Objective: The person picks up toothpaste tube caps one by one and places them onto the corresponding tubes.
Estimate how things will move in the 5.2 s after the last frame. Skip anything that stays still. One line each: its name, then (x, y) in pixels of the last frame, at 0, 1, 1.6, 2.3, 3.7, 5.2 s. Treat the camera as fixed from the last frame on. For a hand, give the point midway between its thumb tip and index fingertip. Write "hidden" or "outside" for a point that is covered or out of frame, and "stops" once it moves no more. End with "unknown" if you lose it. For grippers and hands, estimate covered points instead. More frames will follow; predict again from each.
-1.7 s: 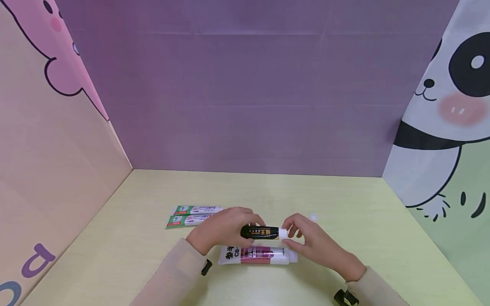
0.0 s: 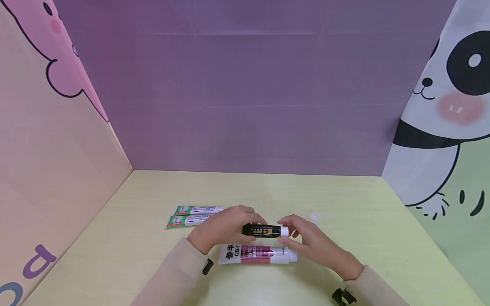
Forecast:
left hand: (253, 231) (241, 228) (236, 229) (236, 226) (237, 233) (233, 228)

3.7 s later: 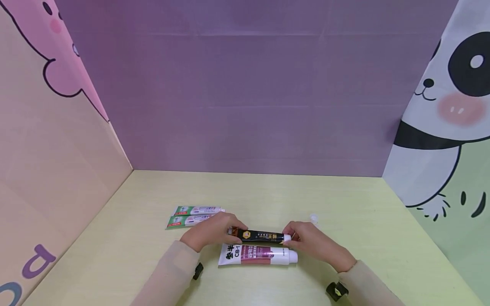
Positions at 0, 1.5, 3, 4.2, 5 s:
left hand: (237, 234) (234, 229) (203, 218) (197, 222) (197, 225)
right hand: (276, 238) (279, 237) (300, 229) (306, 227) (306, 228)

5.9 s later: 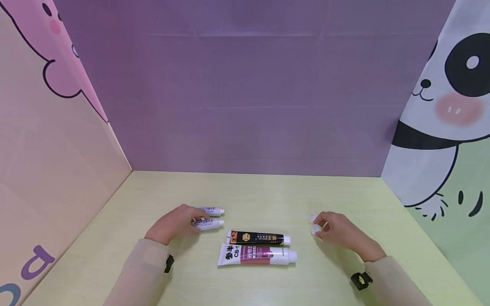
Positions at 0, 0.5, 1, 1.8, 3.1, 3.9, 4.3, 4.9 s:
green and white toothpaste tube: (198, 225) (201, 224) (205, 224) (218, 225) (241, 229) (250, 232) stops
small white toothpaste cap: (316, 229) (317, 229) (315, 229) (304, 230) (288, 234) (283, 234) (282, 233) (279, 232)
left hand: (198, 224) (201, 223) (205, 222) (218, 225) (243, 230) (248, 232) stops
right hand: (307, 229) (307, 230) (305, 229) (296, 231) (279, 234) (274, 235) stops

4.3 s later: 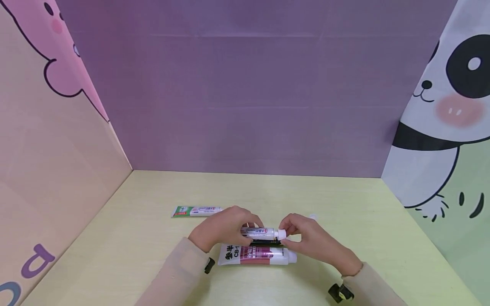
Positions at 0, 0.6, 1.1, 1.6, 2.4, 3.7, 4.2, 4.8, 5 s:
right hand: (273, 235) (272, 234) (274, 233) (274, 227) (271, 232) (270, 224) (270, 232) stops

